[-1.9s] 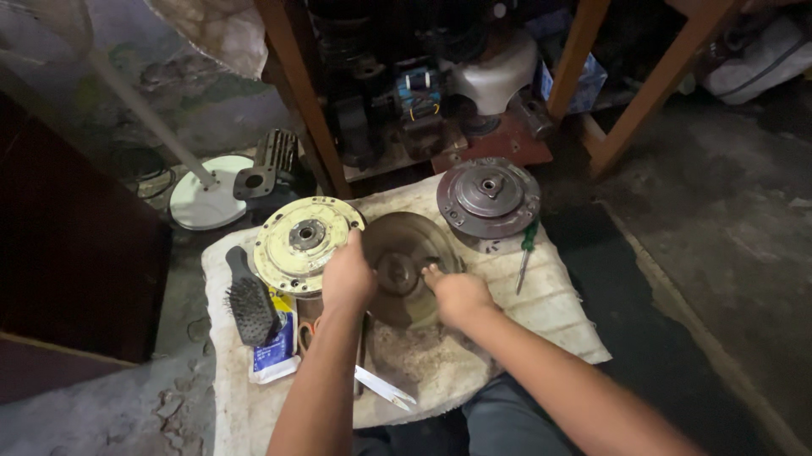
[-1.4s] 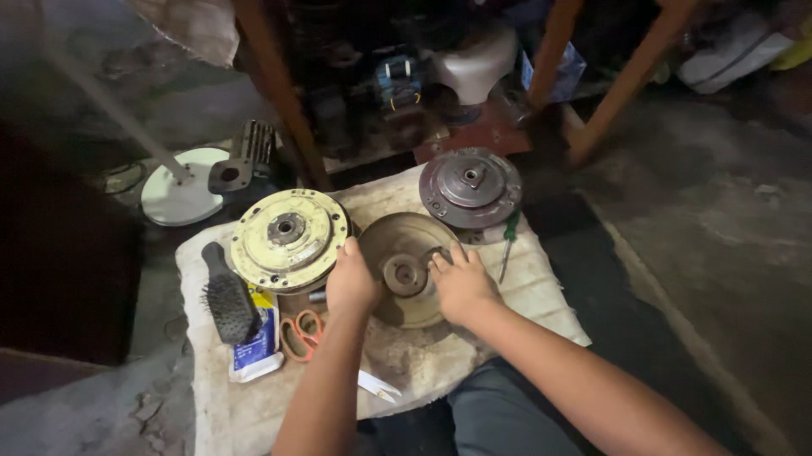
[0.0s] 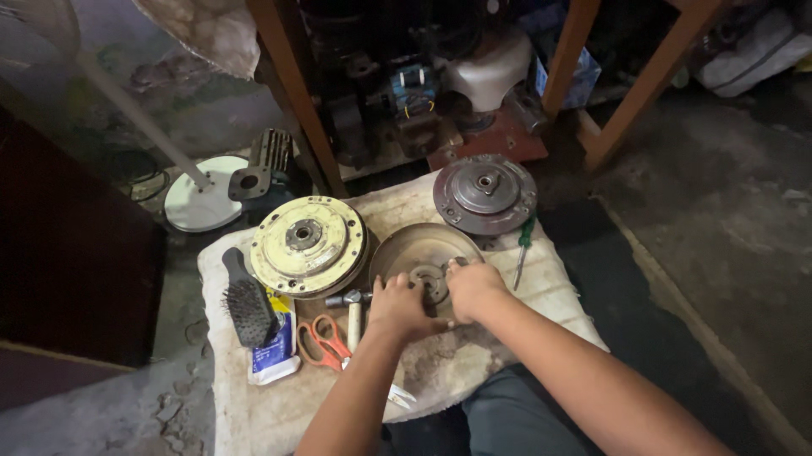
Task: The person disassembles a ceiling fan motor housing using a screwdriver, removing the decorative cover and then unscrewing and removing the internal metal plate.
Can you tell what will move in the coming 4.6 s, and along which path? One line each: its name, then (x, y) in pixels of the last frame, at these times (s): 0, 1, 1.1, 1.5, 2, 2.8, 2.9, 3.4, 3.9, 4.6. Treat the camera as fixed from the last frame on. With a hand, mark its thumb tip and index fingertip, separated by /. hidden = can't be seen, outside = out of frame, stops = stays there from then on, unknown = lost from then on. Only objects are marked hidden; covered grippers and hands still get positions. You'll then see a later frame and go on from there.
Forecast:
small dark piece of sandpaper: (458, 263) (447, 253) (437, 249) (449, 257) (443, 256) (433, 253) (441, 258) (440, 256) (447, 245) hidden
right hand: (464, 308)/(455, 272) (456, 290)/(439, 259) (450, 290)/(434, 257) (465, 292)/(443, 264) (472, 292)/(458, 276) (448, 268)/(435, 259) (451, 275)/(440, 266) (451, 274)/(439, 263) (461, 278)/(446, 254) (461, 262)/(463, 265)

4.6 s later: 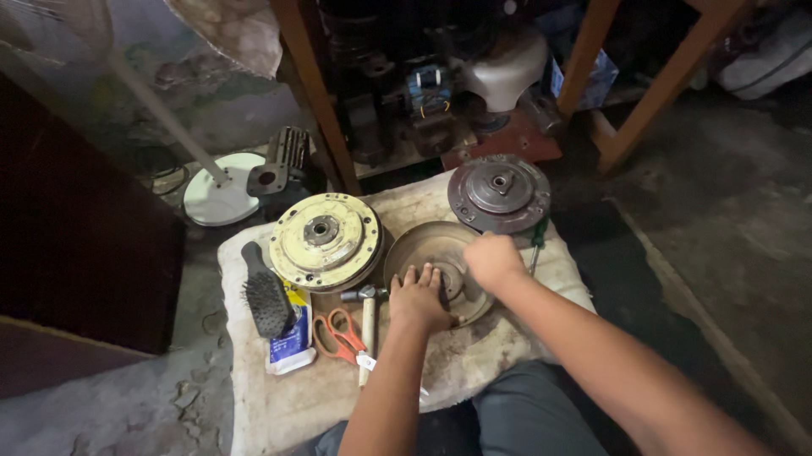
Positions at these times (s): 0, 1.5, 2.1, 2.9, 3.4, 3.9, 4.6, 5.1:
brown metal bowl-shaped fan cover: (439, 272) (442, 269) (421, 255) (423, 258) (424, 262) stops
small dark piece of sandpaper: hidden (464, 247) (448, 247) (421, 292) hidden hidden hidden hidden
left hand: (460, 323)/(435, 266) (415, 282)/(380, 248) (396, 253)/(379, 210) (381, 264)/(370, 225) (384, 264)/(371, 227) stops
right hand: (477, 261)/(479, 264) (471, 289)/(459, 260) (455, 273)/(441, 259) (435, 298)/(437, 301) (447, 295)/(449, 299) (453, 300)/(454, 301) (457, 296)/(457, 300) (470, 285)/(469, 285)

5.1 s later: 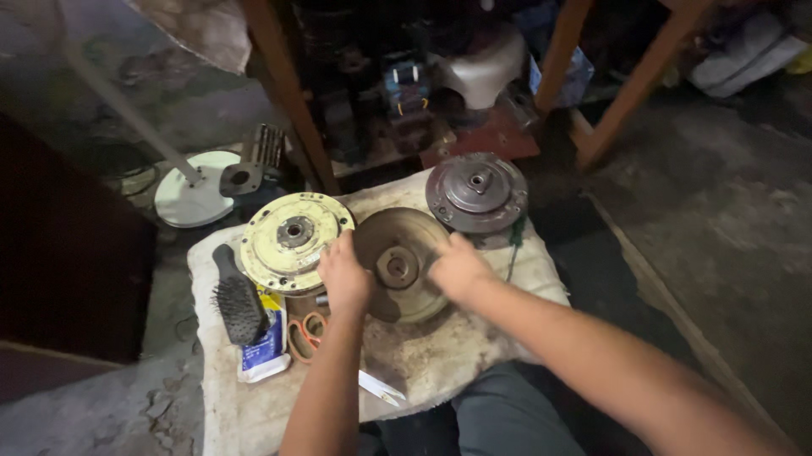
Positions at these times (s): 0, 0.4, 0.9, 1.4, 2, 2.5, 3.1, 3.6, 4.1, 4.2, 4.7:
small dark piece of sandpaper: hidden (414, 299) (430, 262) (412, 289) (429, 254) (413, 287) (428, 275) (441, 264) (409, 292) (426, 271) (425, 273)
right hand: (446, 284)/(446, 285) (433, 316)/(422, 314) (439, 285)/(437, 282) (432, 325)/(427, 316) (436, 279)/(430, 269) (426, 315)/(426, 313) (428, 323)/(427, 318) (454, 277)/(455, 282) (421, 303)/(421, 302) (428, 288)/(430, 285) (424, 279)/(422, 274)

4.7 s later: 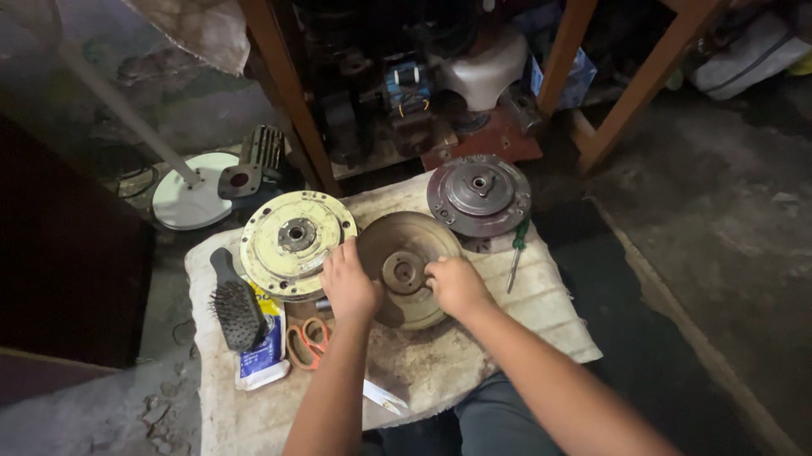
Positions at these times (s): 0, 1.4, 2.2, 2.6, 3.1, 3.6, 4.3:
small dark piece of sandpaper: (430, 279) (440, 257) (420, 306) hidden hidden hidden hidden
right hand: (429, 285)/(428, 279) (443, 274)/(442, 275) (428, 305)/(425, 305) (435, 288)/(436, 292) (426, 294)/(426, 295) (441, 283)/(441, 286) (436, 283)/(435, 285)

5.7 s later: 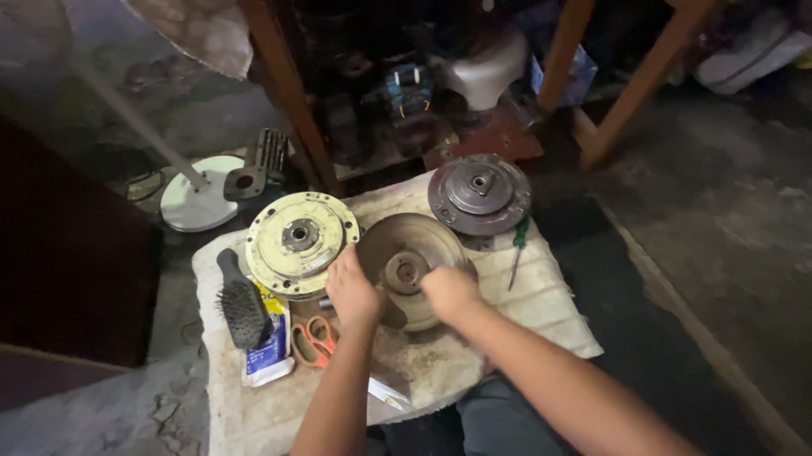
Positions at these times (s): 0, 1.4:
left hand: (376, 281)/(351, 243) (353, 266)/(360, 230)

